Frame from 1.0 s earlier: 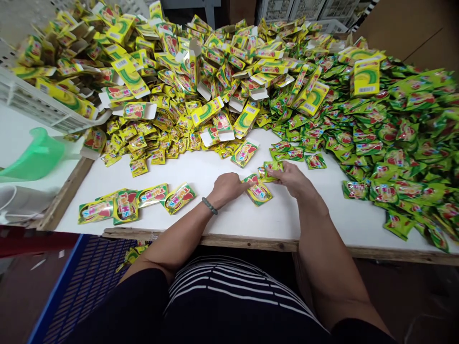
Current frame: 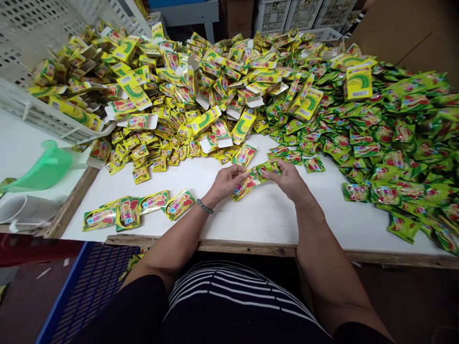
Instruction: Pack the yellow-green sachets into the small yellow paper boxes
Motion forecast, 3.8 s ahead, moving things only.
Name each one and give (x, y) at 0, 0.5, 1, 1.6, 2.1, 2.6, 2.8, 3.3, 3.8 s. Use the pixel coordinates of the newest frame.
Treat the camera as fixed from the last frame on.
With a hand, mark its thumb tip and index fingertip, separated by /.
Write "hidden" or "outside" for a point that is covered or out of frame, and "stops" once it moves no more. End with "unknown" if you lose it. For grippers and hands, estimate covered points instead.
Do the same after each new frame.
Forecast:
small yellow paper box: (245, 186) (244, 185) (242, 186) (242, 189) (240, 185) (238, 183) (238, 181) (242, 184) (233, 184)
green sachet: (270, 168) (262, 168) (256, 171) hidden hidden hidden hidden hidden hidden
left hand: (253, 174)/(248, 176) (255, 179)/(246, 173) (255, 184)/(249, 181) (255, 184)/(249, 180) (249, 172)/(243, 163) (248, 171)/(241, 165) (247, 170)/(234, 161) (251, 176)/(245, 165) (243, 167)/(241, 163)
right hand: (260, 171)/(262, 166) (256, 169)/(254, 163) (255, 170)/(259, 165) (251, 175)/(245, 165) (244, 173)/(247, 177) (245, 171)/(249, 167) (246, 168)/(245, 166) (250, 170)/(249, 171) (243, 177)/(239, 169)

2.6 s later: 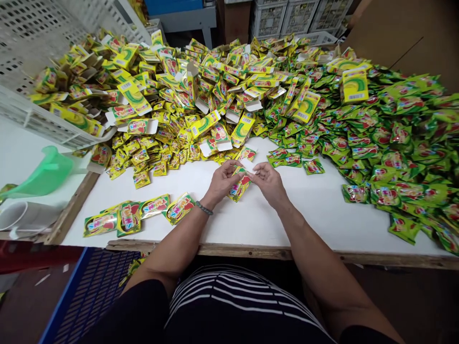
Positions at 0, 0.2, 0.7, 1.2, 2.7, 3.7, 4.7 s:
small yellow paper box: (239, 186) (239, 184) (243, 188) (235, 187) (184, 199) stops
small yellow sachet: hidden hidden hidden hidden (225, 160) (243, 180) hidden
green sachet: hidden hidden hidden hidden (256, 163) (249, 173) hidden
left hand: (249, 174)/(242, 168) (248, 173)/(235, 164) (252, 180)/(246, 168) (244, 170)/(242, 166) (221, 159)/(223, 153) (244, 178)/(243, 171) (248, 155)/(236, 158)
right hand: (246, 174)/(249, 170) (247, 172)/(246, 169) (251, 174)/(250, 174) (244, 181)/(240, 172) (261, 171)/(255, 164) (254, 172)/(257, 169) unknown

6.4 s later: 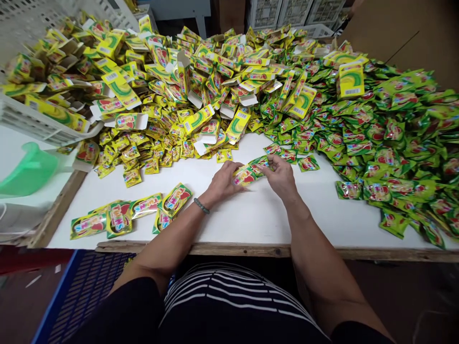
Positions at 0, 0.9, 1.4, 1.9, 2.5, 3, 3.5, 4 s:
small yellow paper box: (244, 177) (236, 188) (238, 189) (234, 179) (240, 181) (236, 184) (232, 185) hidden
small yellow paper box: (162, 220) (162, 220) (162, 220) (162, 220) (162, 220) (162, 220) (162, 220) (136, 227)
green sachet: (260, 166) (246, 168) hidden hidden hidden hidden hidden hidden
green sachet: (273, 150) (273, 150) (273, 150) (273, 150) (273, 150) (273, 150) (273, 150) (265, 164)
left hand: (250, 189)/(245, 169) (252, 191)/(245, 178) (250, 185)/(244, 179) (247, 175)/(237, 161) (251, 180)/(238, 166) (246, 175)/(240, 163) (240, 174)/(238, 170) (184, 201)/(185, 192)
right hand: (257, 165)/(261, 162) (246, 173)/(250, 168) (240, 176)/(240, 181) (244, 170)/(244, 170) (247, 169)/(247, 168) (249, 175)/(246, 173) (245, 168)/(242, 169) (260, 170)/(261, 166)

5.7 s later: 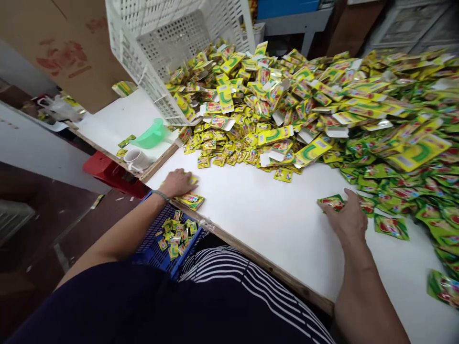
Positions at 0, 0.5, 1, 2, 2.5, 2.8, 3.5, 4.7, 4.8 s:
small yellow paper box: hidden hidden (282, 144) (284, 150) (319, 178) (331, 169) (347, 177) (309, 194) (311, 194)
small yellow sachet: (283, 175) (283, 175) (295, 178) (323, 187) (317, 194) (324, 196) (383, 194) hidden hidden
green sachet: (331, 203) (332, 198) (334, 192) (336, 192) (327, 192) (336, 195) (397, 195) (319, 187) (320, 187)
left hand: (208, 185)/(204, 177) (275, 176)/(268, 177) unknown

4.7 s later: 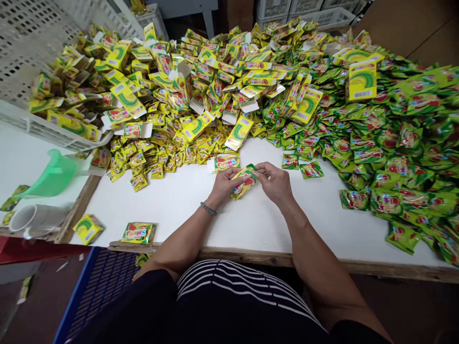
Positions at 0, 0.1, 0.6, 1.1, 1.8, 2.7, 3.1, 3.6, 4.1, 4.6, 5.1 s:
small yellow paper box: (242, 184) (244, 183) (236, 180) (234, 185) (234, 187) (218, 192) (175, 203) stops
small yellow paper box: (227, 162) (227, 162) (227, 162) (227, 162) (227, 162) (227, 162) (227, 162) (232, 185) stops
small yellow paper box: (239, 132) (239, 132) (239, 132) (239, 132) (239, 132) (239, 132) (239, 132) (239, 132) (239, 132) (257, 138) (264, 138)
green sachet: (290, 161) (290, 161) (290, 161) (290, 161) (290, 161) (290, 161) (285, 163) (263, 173) (264, 166) (267, 158) (271, 156)
left hand: (251, 178)/(245, 173) (250, 178)/(245, 173) (241, 168)/(236, 161) (245, 178)/(233, 166) (244, 177)/(235, 169) (236, 176)/(230, 170) (205, 175)/(202, 169) (224, 186)/(238, 185) (213, 151)/(217, 150) (231, 138)/(229, 145) (251, 133)/(254, 136)
right hand: (256, 170)/(256, 168) (255, 170)/(254, 165) (250, 170)/(249, 167) (247, 174)/(243, 172) (244, 173)/(241, 172) (237, 180)/(232, 172) (281, 165)/(280, 159) (260, 176)/(263, 169) (264, 168)/(265, 168) (266, 161)/(266, 163) (272, 158)/(274, 157)

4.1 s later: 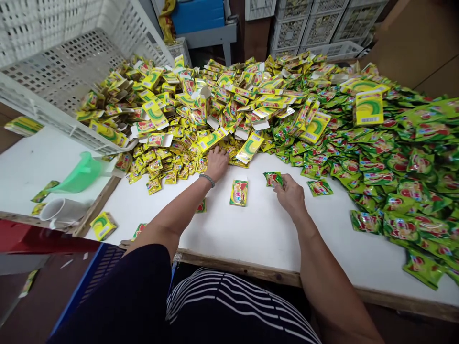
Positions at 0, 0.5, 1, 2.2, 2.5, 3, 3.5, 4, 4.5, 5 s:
small yellow paper box: (239, 192) (239, 192) (239, 192) (239, 192) (239, 192) (246, 192) (251, 199) (252, 195) (250, 192) (249, 195)
small yellow paper box: (249, 147) (268, 152) (274, 153) stops
green sachet: (273, 179) (277, 171) (281, 169) (267, 180) (267, 184) (276, 180) (270, 188) (269, 185) (272, 182) (263, 184)
small yellow sachet: hidden hidden (263, 149) (254, 180) (254, 182) (264, 181) (263, 192) (262, 188) (263, 184) hidden
left hand: (225, 161)/(229, 161) (243, 151)/(241, 157) (262, 148)/(265, 150) (263, 183)/(247, 178) (261, 187)/(249, 178) (248, 197)/(238, 187) (257, 200)/(252, 190) (256, 195)/(252, 186) (255, 191)/(250, 182) (259, 196)/(254, 188)
right hand: (273, 180)/(274, 181) (275, 174)/(275, 176) (281, 171)/(283, 171) (261, 179)/(270, 182) (256, 184)/(257, 180) (270, 178)/(270, 176) (262, 189)/(263, 185) (263, 186)/(263, 187) (267, 181)/(268, 180) (263, 181)/(265, 182)

